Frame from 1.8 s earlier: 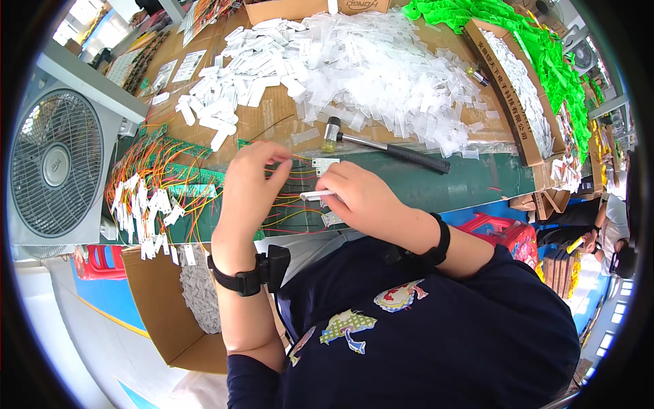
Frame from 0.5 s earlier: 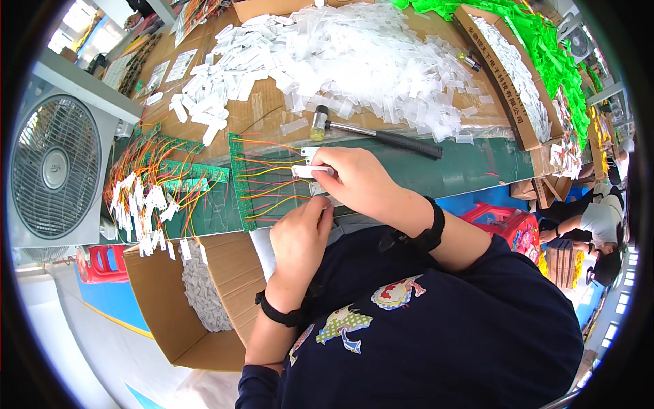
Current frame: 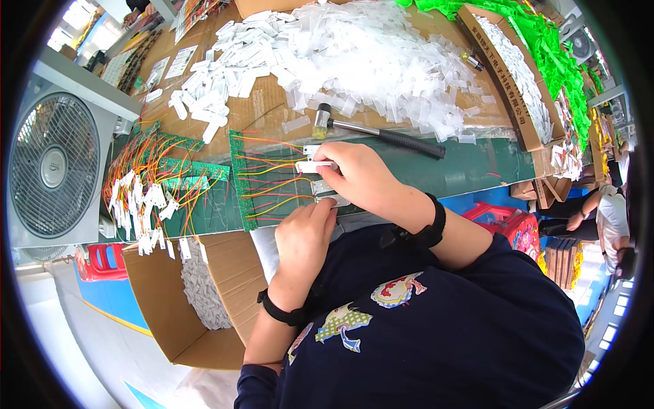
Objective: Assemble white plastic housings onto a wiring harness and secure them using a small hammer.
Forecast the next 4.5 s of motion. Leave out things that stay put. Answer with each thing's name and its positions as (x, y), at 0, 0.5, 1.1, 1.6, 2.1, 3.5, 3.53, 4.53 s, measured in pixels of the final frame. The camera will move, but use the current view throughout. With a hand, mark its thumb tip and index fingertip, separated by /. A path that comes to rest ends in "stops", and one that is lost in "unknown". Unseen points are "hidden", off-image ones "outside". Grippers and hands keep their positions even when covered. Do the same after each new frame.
white plastic housing: hidden hidden hidden hidden (353, 142) (307, 133) (307, 133) (303, 147)
left hand: (333, 212)/(331, 207) (332, 218)/(335, 206) (331, 219)/(339, 203) (337, 219)/(344, 202) (302, 159)/(301, 157) (289, 141)/(281, 143) (289, 141)/(280, 145) (283, 140)/(281, 137)
right hand: (321, 168)/(322, 165) (324, 169)/(322, 165) (272, 107)/(269, 107) (251, 88)/(251, 82) (352, 148)/(347, 136) (321, 113)/(304, 125) (321, 112)/(303, 126) (312, 150)/(308, 143)

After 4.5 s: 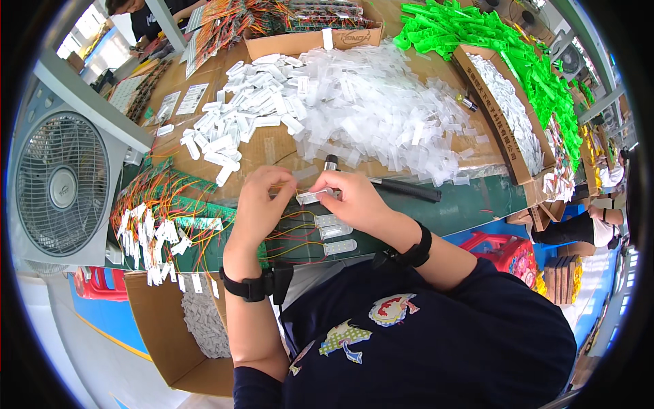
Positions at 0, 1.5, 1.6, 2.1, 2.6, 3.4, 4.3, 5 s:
white plastic housing: (314, 196) (327, 205) stops
white plastic housing: hidden (284, 125) (282, 131) (294, 151) (295, 162) (305, 192) (312, 194) (312, 194)
left hand: (294, 187)/(292, 184) (265, 163)/(262, 175) (264, 163)/(263, 174) (281, 162)/(271, 181) (284, 170)/(274, 180) (266, 181)/(263, 177) (324, 261)/(326, 250) (319, 260)/(321, 249)
right hand: (321, 197)/(317, 191) (296, 122)/(294, 115) (281, 134)/(282, 122) (306, 140)/(295, 142) (300, 159)/(297, 154) (312, 185)/(311, 183) (358, 256)/(354, 253) (351, 256)/(344, 254)

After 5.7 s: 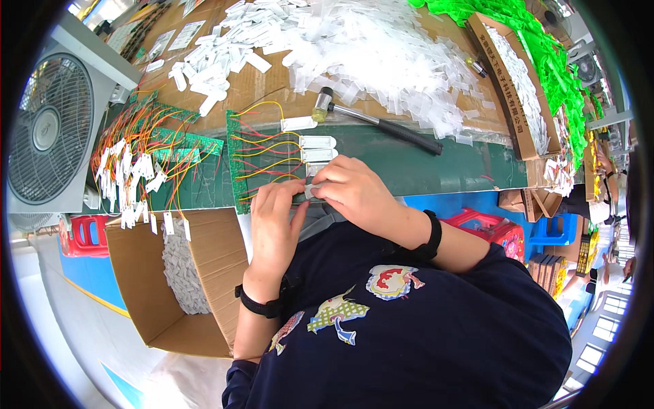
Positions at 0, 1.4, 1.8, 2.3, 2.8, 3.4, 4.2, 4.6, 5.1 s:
small hammer with black handle: (376, 122) (379, 145) (399, 194) (379, 197) (369, 210) (418, 153) (418, 153) (404, 188) (396, 191)
white plastic housing: (318, 190) (324, 186) (323, 186) (323, 185) (324, 185) (330, 184) (332, 183) stops
clear plastic cover: (318, 190) (324, 186) (323, 186) (323, 185) (324, 185) (330, 184) (332, 183) (337, 180) (335, 187)
left hand: (303, 204)/(301, 188) (305, 205)/(308, 194) (306, 205)/(310, 192) (305, 206)/(308, 192) (306, 207)/(291, 184) (328, 202)/(333, 183) (331, 208)/(334, 182) (327, 210)/(331, 189) (325, 210)/(330, 189)
right hand: (324, 201)/(320, 197) (384, 150)/(388, 147) (395, 197)/(382, 184) (387, 204)/(372, 190) (370, 211)/(353, 202) (411, 151)/(408, 145) (410, 149)/(408, 144) (390, 190)/(372, 173) (382, 194)/(365, 179)

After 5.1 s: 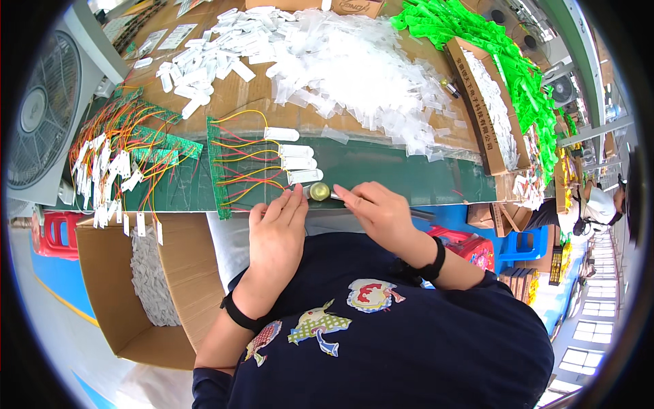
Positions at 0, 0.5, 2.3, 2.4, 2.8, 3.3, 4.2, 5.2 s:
small hammer with black handle: (368, 202) (406, 162) (405, 159) (405, 159) (405, 159) (405, 159) (372, 188) (362, 199)
white plastic housing: (305, 176) (305, 176) (298, 182) (297, 182) (297, 183) (298, 181) (301, 182) (292, 183)
left hand: (297, 220)/(303, 200) (313, 221)/(316, 198) (281, 200)/(282, 174) (281, 200)/(282, 173) (281, 200)/(282, 173) (283, 201)/(288, 181) (281, 200)/(289, 186) (282, 203)/(271, 176)
right hand: (354, 206)/(338, 191) (371, 146)/(371, 138) (312, 196)/(312, 192) (312, 194)/(312, 189) (313, 191)/(313, 183) (310, 190)/(310, 180) (342, 186)/(337, 173) (319, 195)/(312, 168)

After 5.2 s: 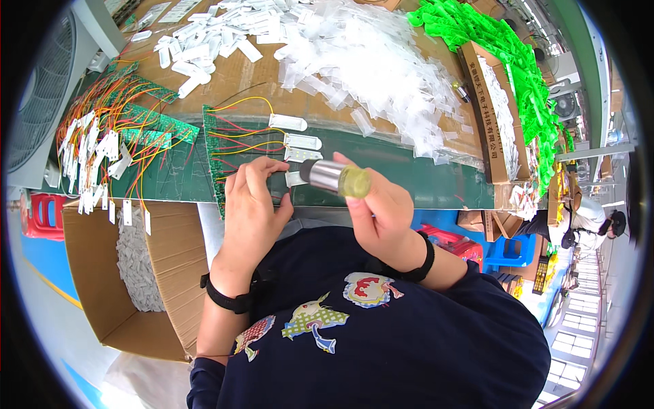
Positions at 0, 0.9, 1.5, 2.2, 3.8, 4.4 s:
small hammer with black handle: (376, 202) (410, 179) stops
white plastic housing: (304, 155) (304, 155) (298, 160) (300, 171) stops
clear plastic cover: (363, 122) (362, 120) (302, 182) (304, 191) (302, 171) (298, 172)
left hand: (282, 195)/(274, 167) (298, 203)/(290, 202) (278, 180)/(278, 162) (278, 178)/(281, 165) unknown
right hand: (327, 192)/(322, 162) (367, 127)/(371, 118) (309, 185)/(309, 179) (308, 194)/(311, 189) (320, 173)/(317, 162) (303, 179)/(300, 169)

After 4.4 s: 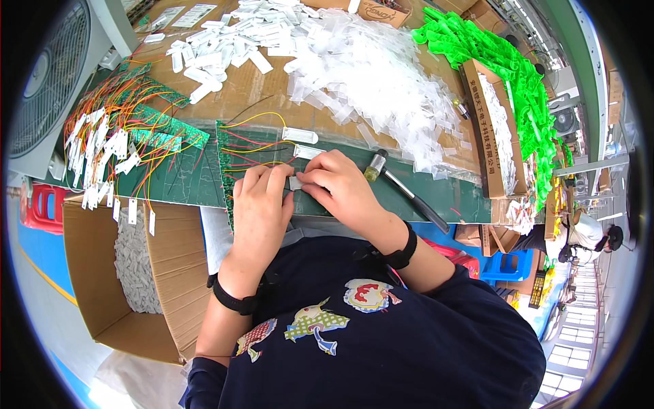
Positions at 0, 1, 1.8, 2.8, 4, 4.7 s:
small hammer with black handle: (409, 193) (379, 198) (365, 206) (403, 185) stops
white plastic housing: (302, 182) hidden (306, 181) (312, 181) (304, 213) (304, 213)
white plastic housing: (311, 153) (311, 153) (311, 153) (311, 153) (300, 170) (303, 169)
clear plastic cover: (302, 182) hidden (306, 181) (312, 181) (304, 213) (304, 213)
clear plastic cover: (367, 135) (367, 135) (367, 135) (366, 131) hidden (311, 181)
right hand: (307, 189)/(304, 179) (359, 191)/(360, 177) (341, 197)/(334, 175) (372, 141)/(381, 141) (305, 183)/(303, 177) (321, 178)/(317, 172)

